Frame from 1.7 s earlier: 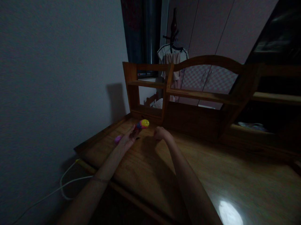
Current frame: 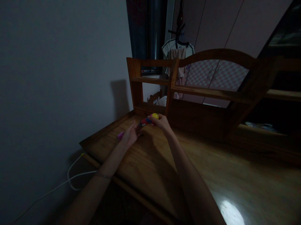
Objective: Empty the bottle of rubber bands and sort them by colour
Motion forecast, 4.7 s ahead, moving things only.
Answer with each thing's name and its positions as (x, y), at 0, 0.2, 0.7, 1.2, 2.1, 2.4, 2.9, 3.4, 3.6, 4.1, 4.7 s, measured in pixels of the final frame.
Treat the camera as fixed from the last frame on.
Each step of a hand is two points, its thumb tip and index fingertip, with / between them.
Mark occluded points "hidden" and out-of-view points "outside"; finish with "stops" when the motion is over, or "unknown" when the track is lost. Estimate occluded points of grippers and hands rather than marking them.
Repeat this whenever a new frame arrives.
bunch of colourful rubber bands: (147, 122) (146, 122) (144, 123) (147, 123) (149, 125) (149, 124) (147, 124) (146, 126) (146, 126) (145, 126) (142, 131)
left hand: (136, 122)/(142, 123) (138, 123)/(143, 122) (137, 123)/(141, 122) (138, 123)/(145, 123) (144, 127)/(147, 124) (145, 129)/(149, 124) (142, 125)/(140, 132) (143, 126)/(141, 131) (143, 125)/(141, 131) (142, 124)/(139, 131) (139, 125)/(140, 128)
right hand: (149, 117)/(151, 117) (148, 118)/(149, 119) (145, 119)/(147, 119) (150, 118)/(152, 119) (151, 125)/(152, 121) (154, 124)/(154, 118) (153, 124)/(154, 117) (152, 124)/(154, 119) (151, 123)/(154, 119) (152, 120)/(155, 119) (154, 118)/(157, 118)

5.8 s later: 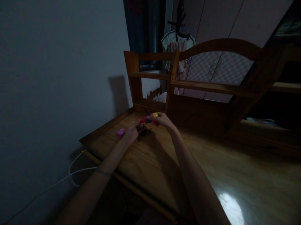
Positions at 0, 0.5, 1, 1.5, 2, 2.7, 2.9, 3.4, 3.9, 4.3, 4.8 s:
left hand: (140, 121)/(142, 120) (144, 124)/(145, 120) (138, 121)/(141, 120) (138, 120)/(141, 119) (139, 120)/(141, 120) (140, 122)/(142, 121) (139, 121)/(141, 121) (140, 124)/(141, 123) (146, 127)/(144, 126) (143, 125)/(143, 124) (137, 119)/(141, 117)
right hand: (148, 117)/(152, 118) (148, 117)/(151, 118) (148, 115)/(154, 108) (148, 115)/(155, 106) (148, 115)/(153, 108) (149, 115)/(153, 111) (150, 114)/(154, 111) (151, 114)/(155, 111) (152, 113)/(157, 111) (154, 111)/(157, 111) (152, 112)/(153, 114)

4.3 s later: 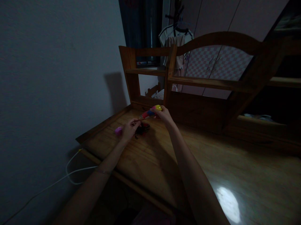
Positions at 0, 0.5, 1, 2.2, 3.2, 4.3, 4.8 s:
clear plastic rubber band bottle: (152, 112) (149, 114) (144, 115) (144, 113) (141, 115) (144, 112) (147, 111)
left hand: (141, 123)/(140, 121) (135, 117)/(138, 115) (141, 121)/(141, 113) (135, 119)/(139, 117) (134, 118)/(135, 116) (133, 118)/(135, 117) (136, 118)/(136, 118)
right hand: (151, 109)/(155, 108) (149, 110)/(150, 111) (143, 116)/(146, 114) (143, 114)/(145, 107) (139, 117)/(141, 109) (143, 111)/(146, 106) (145, 110)/(149, 106)

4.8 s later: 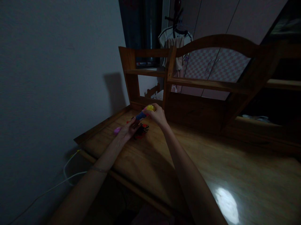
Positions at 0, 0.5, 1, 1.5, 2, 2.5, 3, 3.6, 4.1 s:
left hand: (135, 119)/(135, 118) (133, 120)/(136, 119) (137, 121)/(138, 119) (139, 122)/(138, 121) (134, 116)/(138, 115) (141, 122)/(139, 113) (135, 117)/(141, 116) (137, 118)/(141, 116) (136, 118)/(139, 117)
right hand: (144, 110)/(148, 107) (149, 109)/(153, 108) (149, 110)/(154, 109) (150, 109)/(153, 107) (146, 110)/(148, 110) (143, 113)/(146, 113) (142, 112)/(146, 112) (145, 108)/(149, 108) (144, 109)/(148, 108)

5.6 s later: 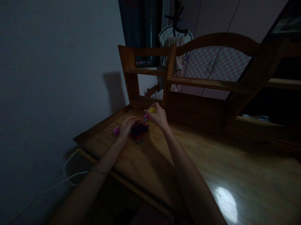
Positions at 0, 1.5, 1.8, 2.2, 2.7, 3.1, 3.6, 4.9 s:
left hand: (136, 120)/(136, 118) (140, 120)/(143, 117) (136, 119)/(141, 117) (139, 120)/(142, 116) (140, 121)/(140, 118) (138, 120)/(139, 119) stops
right hand: (146, 110)/(151, 108) (142, 111)/(145, 110) (144, 109)/(147, 108) (147, 107)/(150, 106) (147, 107)/(151, 104) (147, 106)/(152, 100) (148, 104)/(154, 99) (149, 105)/(152, 105)

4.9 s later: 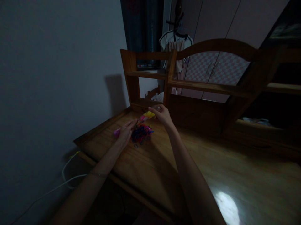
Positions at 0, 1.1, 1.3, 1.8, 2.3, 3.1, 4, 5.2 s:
clear plastic rubber band bottle: (150, 114) (144, 115) (144, 114) (145, 112) (146, 111) (146, 116) (147, 114) (151, 111)
left hand: (137, 121)/(138, 121) (138, 122)/(141, 118) (134, 120)/(140, 116) (132, 119)/(138, 117) (135, 121)/(136, 117) (135, 119)/(142, 118) (136, 121)/(141, 117) (144, 126)/(144, 123)
right hand: (150, 108)/(153, 108) (142, 112)/(143, 109) (143, 110)/(146, 106) (144, 109)/(147, 103) (145, 109)/(149, 101) (143, 113)/(149, 113) (148, 106)/(151, 107) (148, 107)/(152, 104)

